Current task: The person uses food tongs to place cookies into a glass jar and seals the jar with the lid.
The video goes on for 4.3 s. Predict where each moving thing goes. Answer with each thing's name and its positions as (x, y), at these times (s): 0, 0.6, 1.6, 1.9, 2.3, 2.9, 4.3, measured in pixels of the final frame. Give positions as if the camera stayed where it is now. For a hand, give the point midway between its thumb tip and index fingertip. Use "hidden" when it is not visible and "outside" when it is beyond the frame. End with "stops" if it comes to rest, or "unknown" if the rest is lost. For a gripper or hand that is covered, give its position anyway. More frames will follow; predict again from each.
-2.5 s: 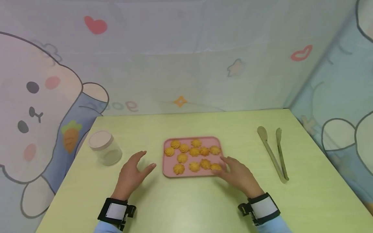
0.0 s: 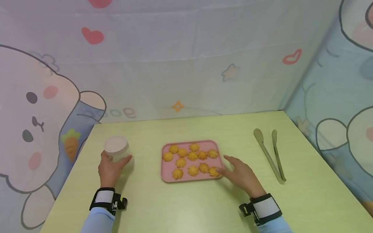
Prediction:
clear glass jar: (120, 154) (141, 150) (169, 157) (173, 158) (177, 159) stops
round white jar lid: (116, 144) (141, 140) (174, 150) (180, 152) (185, 155) stops
left hand: (129, 150) (151, 146) (175, 153) (182, 153) (186, 157) (190, 159) (190, 159)
right hand: (223, 159) (222, 157) (217, 150) (214, 146) (202, 143) (194, 147) (192, 148)

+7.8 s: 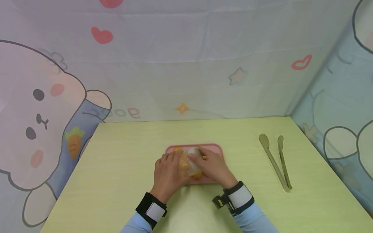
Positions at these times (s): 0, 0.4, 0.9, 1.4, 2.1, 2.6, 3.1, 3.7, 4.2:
clear glass jar: (183, 163) (183, 162) (182, 160) (179, 158) (165, 150) (153, 148) (148, 150) (143, 152) (143, 153)
round white jar lid: (195, 159) (199, 158) (229, 152) (246, 161) (248, 164) stops
left hand: (193, 161) (190, 160) (186, 158) (184, 155) (171, 148) (161, 147) (156, 150) (153, 151) (152, 152)
right hand: (197, 148) (202, 151) (229, 146) (245, 158) (246, 161) (244, 157) stops

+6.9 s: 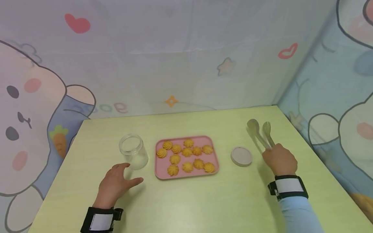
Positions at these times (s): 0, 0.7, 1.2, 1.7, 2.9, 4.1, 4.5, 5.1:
metal food tongs: (268, 143) (248, 135) (234, 140) (227, 144) (217, 146) (215, 146) (215, 149) (213, 152)
left hand: (145, 168) (135, 155) (139, 148) (142, 145) stops
right hand: (269, 151) (252, 146) (242, 150) (236, 154) (225, 155) stops

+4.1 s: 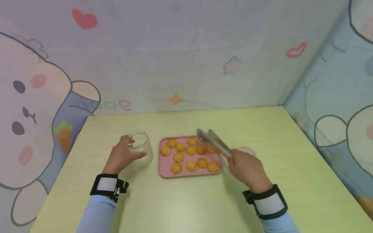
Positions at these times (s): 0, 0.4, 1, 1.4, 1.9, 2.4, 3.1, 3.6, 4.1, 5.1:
metal food tongs: (220, 146) (219, 149) (217, 151) (216, 151) (216, 152) (215, 151) (217, 148) (217, 153) (216, 152) (192, 134)
golden swirl cookie: (201, 150) (201, 150) (201, 150) (201, 150) (201, 150) (201, 150) (201, 150) (201, 150) (202, 149) (176, 132)
right hand: (231, 157) (230, 159) (229, 158) (227, 158) (227, 157) (227, 157) (229, 155) (227, 159) (227, 158) (207, 144)

